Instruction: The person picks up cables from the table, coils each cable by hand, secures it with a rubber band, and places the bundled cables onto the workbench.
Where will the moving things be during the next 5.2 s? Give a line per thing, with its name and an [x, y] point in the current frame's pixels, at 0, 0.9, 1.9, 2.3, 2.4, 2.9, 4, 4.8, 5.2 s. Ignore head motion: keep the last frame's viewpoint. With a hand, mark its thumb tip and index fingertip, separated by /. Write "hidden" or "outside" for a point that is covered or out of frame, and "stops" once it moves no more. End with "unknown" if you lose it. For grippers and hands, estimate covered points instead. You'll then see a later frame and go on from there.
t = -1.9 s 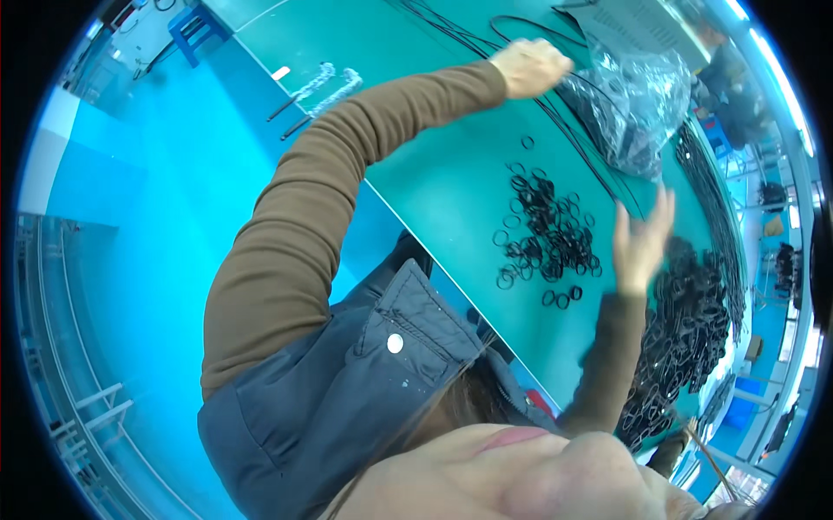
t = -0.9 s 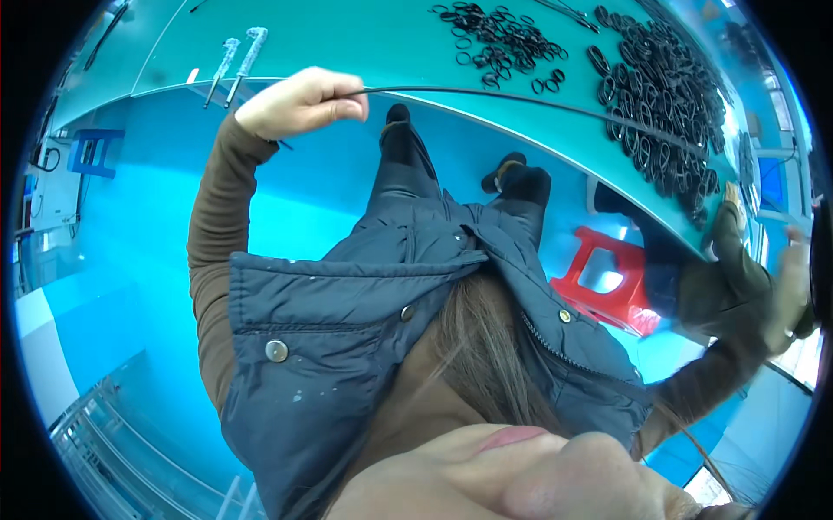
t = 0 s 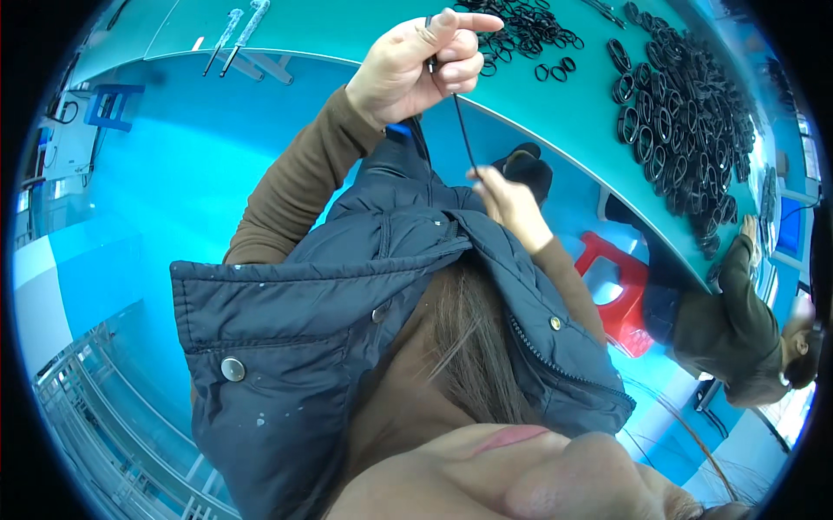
black cable: [458, 110] [487, 150] [487, 92] [477, 106] [481, 88] [503, 122] [525, 120] [512, 123] [480, 106]
left hand: [455, 21]/[503, 39] [507, 123]/[534, 149] [506, 100]/[529, 90] [500, 72]/[538, 83] [500, 67]/[532, 68] [516, 129]/[530, 132] [505, 140]/[509, 113] [504, 160]/[507, 152] [482, 127]/[484, 132]
right hand: [480, 184]/[480, 175] [533, 121]/[528, 121] [513, 178]/[518, 169] [518, 165]/[510, 162] [509, 189]/[507, 181] [533, 114]/[527, 98] [508, 112]/[508, 103] [493, 128]/[494, 106] [491, 93]/[495, 73]

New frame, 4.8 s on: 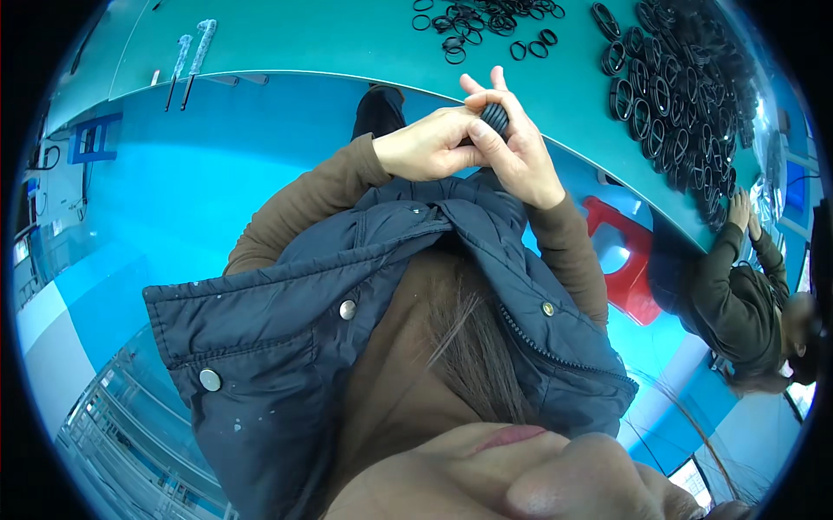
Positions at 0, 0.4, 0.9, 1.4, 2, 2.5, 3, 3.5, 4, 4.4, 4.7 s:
black cable: [492, 122] [457, 103] [426, 50] [458, 68] [491, 93] [494, 95] [479, 85] [484, 96] [494, 92] [534, 98] [668, 143]
black rubber band: hidden hidden [462, 66] [483, 96] [486, 113] [481, 114] [479, 93] [484, 97] [494, 94] [534, 100] [668, 143]
left hand: [486, 163]/[490, 153] [460, 127]/[463, 130] [444, 68]/[446, 61] [467, 93]/[467, 91] [487, 127]/[482, 117] [482, 127]/[487, 114] [488, 113]/[496, 111] [465, 94]/[486, 100] [470, 106]/[478, 99] [511, 120]/[507, 121] [532, 132]/[543, 114]
right hand: [470, 131]/[470, 104] [467, 89]/[469, 64] [470, 73]/[470, 69] [495, 112]/[474, 97] [482, 129]/[496, 86] [484, 121]/[492, 88] [502, 87]/[495, 73] [497, 87]/[489, 79] [505, 88]/[494, 76] [525, 106]/[517, 96] [661, 138]/[659, 135]

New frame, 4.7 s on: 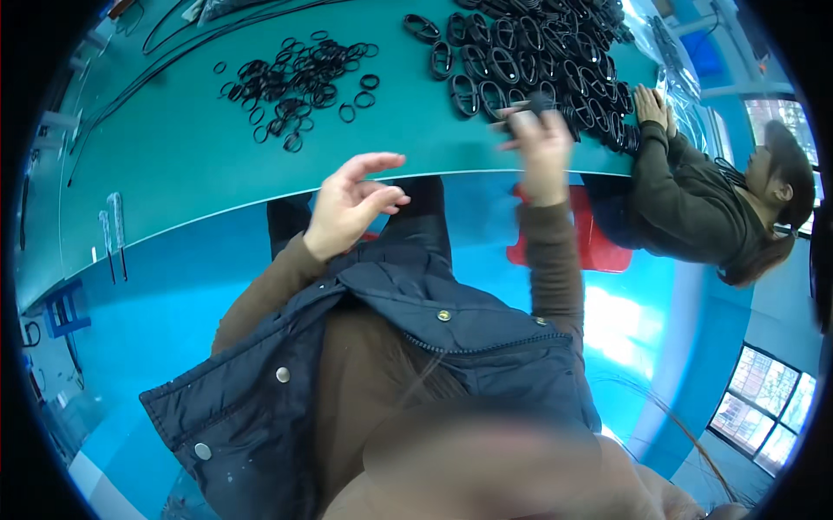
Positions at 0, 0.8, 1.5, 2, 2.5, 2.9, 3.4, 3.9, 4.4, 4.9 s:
black cable: hidden [302, 0] [246, 32] outside [198, 85] [326, 227] [297, 198] [332, 229] [343, 229] [350, 228]
left hand: [387, 185]/[393, 161] [215, 125]/[221, 124] [185, 59]/[186, 50] unknown
right hand: [520, 112]/[520, 109] [648, 85]/[662, 100] [667, 53]/[677, 67] unknown

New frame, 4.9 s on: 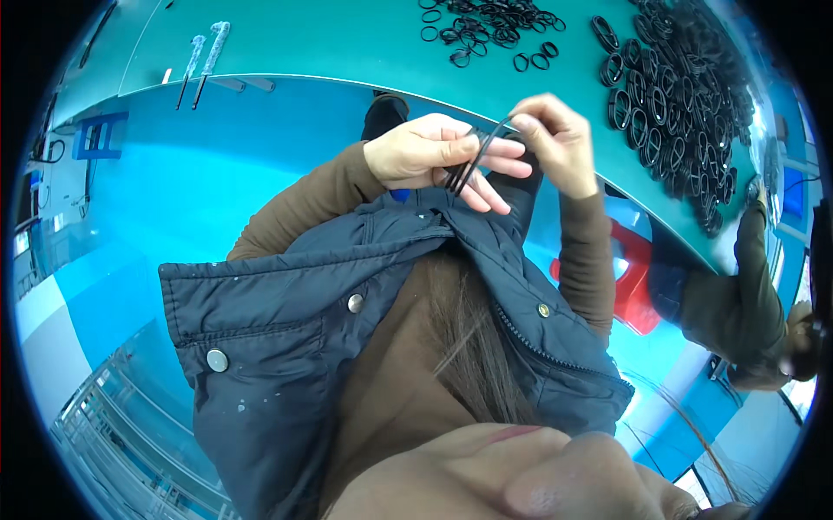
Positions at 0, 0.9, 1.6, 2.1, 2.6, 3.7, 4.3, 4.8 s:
black cable: [469, 161] [448, 112] [467, 121] [448, 104] [463, 115] [461, 111] [458, 122] [440, 96]
left hand: [480, 136]/[517, 148] [458, 98]/[498, 84] [481, 129]/[499, 121] [457, 90]/[480, 78] [474, 123]/[506, 98] [471, 97]/[500, 85] [480, 124]/[515, 102] [457, 87]/[492, 75]
right hand: [517, 120]/[513, 120] [500, 152]/[487, 146] [504, 103]/[502, 96] [505, 146]/[516, 143] [506, 122]/[509, 113] [502, 121]/[501, 113] [516, 122]/[512, 109] [514, 143]/[511, 125]

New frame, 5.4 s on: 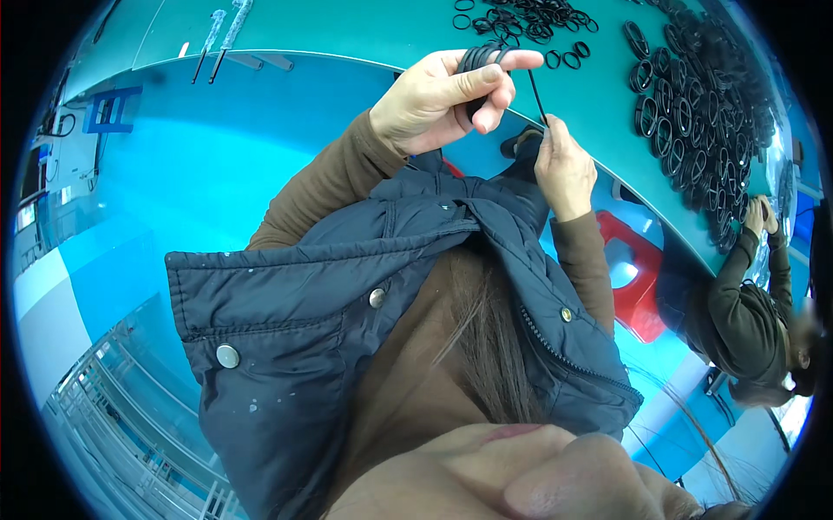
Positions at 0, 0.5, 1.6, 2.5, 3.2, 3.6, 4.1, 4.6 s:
black cable: [479, 75] [492, 86] [510, 97] [520, 101] [529, 112] [536, 104] [525, 101] [528, 117]
left hand: [489, 66]/[532, 65] [511, 89]/[530, 67] [524, 105]/[546, 103] [541, 117]/[554, 97] [523, 104]/[540, 113] [530, 135]/[531, 137] [522, 137]/[526, 133] [516, 152]/[520, 153]
right hand: [548, 136]/[547, 118] [543, 123]/[544, 112] [557, 50]/[502, 55] [514, 70]/[500, 68] [532, 60]/[517, 48] [516, 86]/[511, 70] [513, 90]/[504, 57] [498, 111]/[490, 85]

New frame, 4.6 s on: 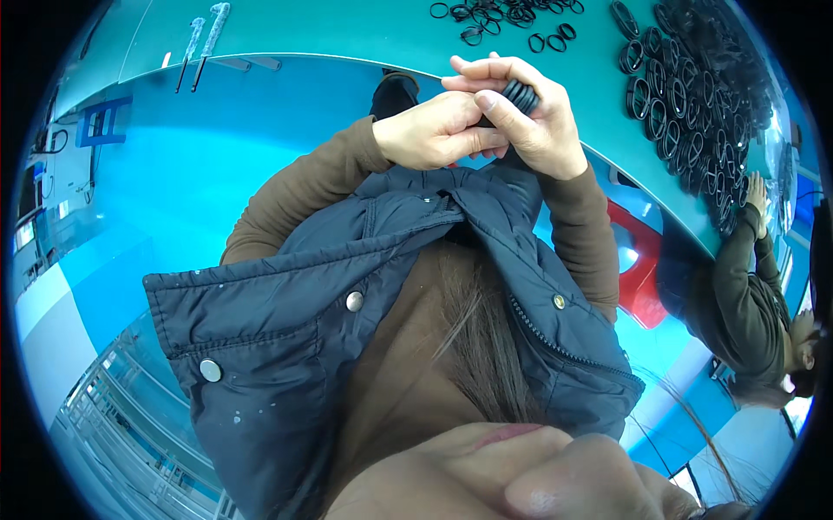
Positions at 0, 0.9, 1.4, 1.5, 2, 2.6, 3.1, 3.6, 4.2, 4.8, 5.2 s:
black cable: [510, 104] [467, 48] [517, 19] [519, 18] [527, 9] outside outside outside [542, 6] [533, 11] [533, 41]
black rubber band: [536, 43] [538, 42] [534, 40] [533, 40] [553, 41] [584, 58] [574, 49] [582, 43] [564, 37] [560, 37] [539, 75]
left hand: [500, 141]/[505, 141] [476, 62]/[488, 69] [533, 29]/[538, 38] [531, 34]/[531, 40] [539, 27]/[533, 32] outside outside [554, 1]/[549, 16] [554, 29]/[543, 33] [544, 32]/[526, 37] [535, 63]/[530, 62]
right hand: [476, 99]/[468, 73] [537, 54]/[542, 54] [532, 56]/[536, 48] [526, 53]/[532, 47] [559, 41]/[559, 42] [586, 55]/[583, 61] [576, 47]/[580, 51] [580, 37]/[577, 42] [560, 40]/[566, 42] [574, 39]/[566, 41] [543, 102]/[532, 77]

